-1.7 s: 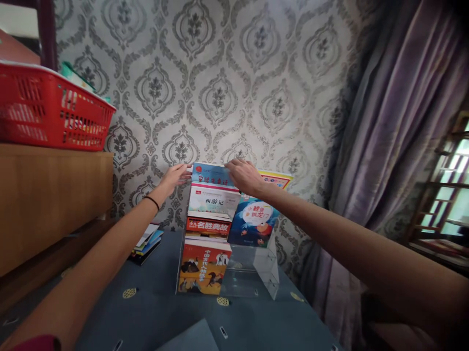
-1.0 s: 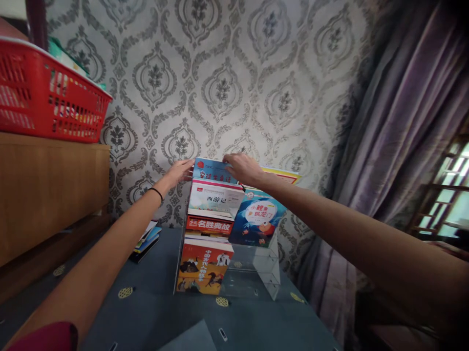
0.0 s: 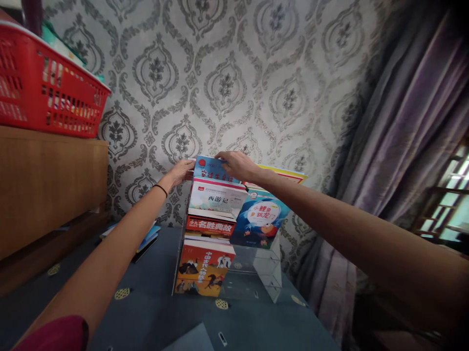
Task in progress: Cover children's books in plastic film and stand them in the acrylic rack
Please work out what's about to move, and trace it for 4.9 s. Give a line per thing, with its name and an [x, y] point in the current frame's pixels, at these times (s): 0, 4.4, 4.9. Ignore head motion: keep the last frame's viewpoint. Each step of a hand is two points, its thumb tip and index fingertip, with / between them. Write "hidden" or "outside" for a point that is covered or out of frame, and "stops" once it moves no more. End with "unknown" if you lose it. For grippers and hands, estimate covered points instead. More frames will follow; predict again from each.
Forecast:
right hand: [225, 164]/[214, 159] [232, 167]/[226, 165] [230, 133]/[227, 153]

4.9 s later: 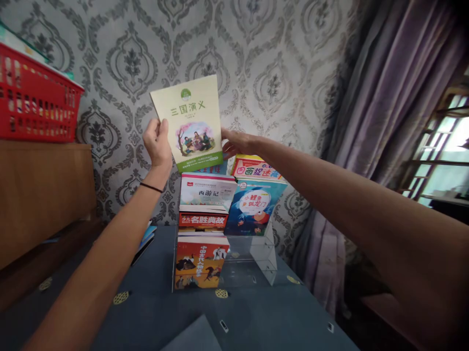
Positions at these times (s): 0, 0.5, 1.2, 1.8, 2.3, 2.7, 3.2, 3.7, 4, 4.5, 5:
pale green children's book (三国演义): [191, 123] [197, 152] [202, 161] [208, 166] stops
right hand: [213, 125]/[213, 146] [210, 128]/[211, 148] [211, 149]/[217, 152] [212, 158]/[218, 162] [211, 158]/[216, 162] [209, 159]/[214, 161] [209, 159]/[211, 157] [210, 161]/[211, 157] [211, 161]/[212, 157] [219, 159]/[223, 160] [219, 157]/[222, 159]

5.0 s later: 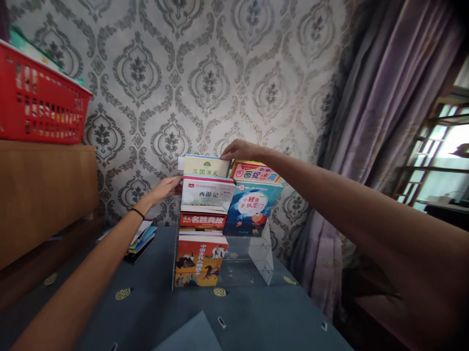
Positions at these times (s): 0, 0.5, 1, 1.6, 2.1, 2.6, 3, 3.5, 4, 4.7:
gray-blue notebook: [191, 336] [191, 336] [191, 336] [191, 336] outside outside outside outside outside outside
left hand: [183, 179]/[189, 183] [183, 180]/[189, 182] [183, 185]/[186, 185] [166, 205]/[170, 199] outside/[162, 339] outside/[163, 348] outside/[167, 344] outside/[190, 334] outside/[208, 345] outside/[203, 348]
right hand: [220, 160]/[222, 162] [223, 159]/[221, 159] [220, 152]/[226, 161] [216, 250]/[212, 257] outside/[201, 336] outside/[174, 349] outside/[185, 321] outside/[200, 321] outside/[200, 320] outside/[199, 323]

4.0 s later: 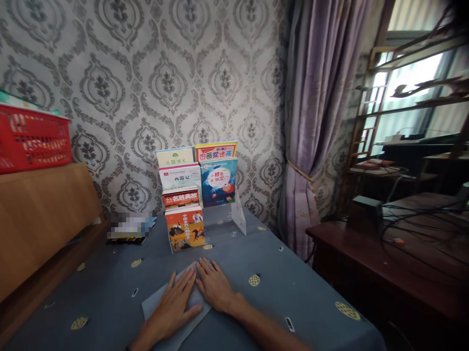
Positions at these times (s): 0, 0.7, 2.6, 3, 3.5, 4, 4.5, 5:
gray-blue notebook: [178, 307] [179, 306] [189, 294] [201, 292] [199, 295] [197, 295] [203, 292] [204, 290]
left hand: [201, 306]/[200, 274] [193, 300]/[197, 276] [176, 287]/[181, 284] [178, 284]/[184, 278] [176, 280]/[178, 285] [176, 280]/[176, 285] [174, 289]/[175, 292] [183, 286]/[193, 272]

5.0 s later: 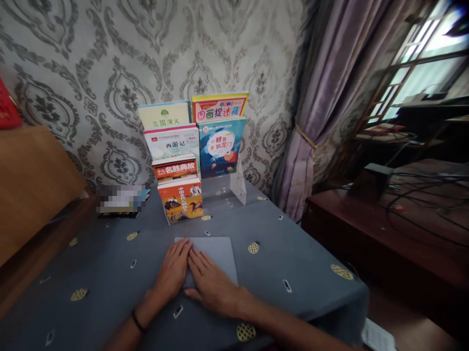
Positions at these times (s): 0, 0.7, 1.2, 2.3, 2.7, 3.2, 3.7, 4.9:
gray-blue notebook: [204, 261] [200, 260] [198, 251] [191, 239] [195, 250] [194, 260] [193, 262] [188, 246]
left hand: [182, 255]/[192, 243] [200, 292]/[202, 258] [196, 270]/[195, 274] [172, 240]/[177, 236] [176, 244]/[181, 245] [179, 248]/[180, 242] [179, 246]/[179, 241] [163, 241]/[166, 236]
right hand: [181, 291]/[184, 256] [210, 295]/[210, 250] [219, 272]/[213, 260] [204, 246]/[197, 246] [206, 245]/[199, 243] [212, 238]/[211, 219] [205, 244]/[201, 241] [203, 262]/[202, 265]

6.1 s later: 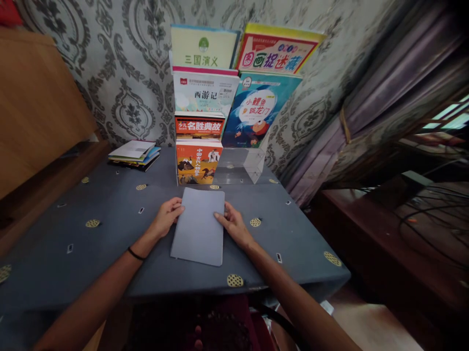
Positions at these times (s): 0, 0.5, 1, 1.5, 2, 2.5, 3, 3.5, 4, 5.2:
gray-blue notebook: [200, 225] [198, 223] [198, 224] [198, 224] [188, 227] [173, 232] [174, 215] [176, 215] [177, 213] [190, 212]
left hand: [190, 209]/[186, 207] [185, 207]/[181, 200] [183, 208]/[182, 201] [181, 208]/[181, 200] [179, 207]/[178, 200] [177, 204]/[181, 198] [183, 199]/[188, 196] [174, 229]/[176, 204] [178, 231]/[180, 206] [197, 229]/[196, 207]
right hand: [214, 214]/[213, 205] [208, 208]/[210, 199] [185, 216]/[182, 203] [195, 212]/[200, 198] [187, 222]/[186, 208] [195, 215]/[192, 207] [192, 218]/[190, 206] [192, 218]/[190, 205] [194, 216]/[190, 206] [204, 209]/[200, 199]

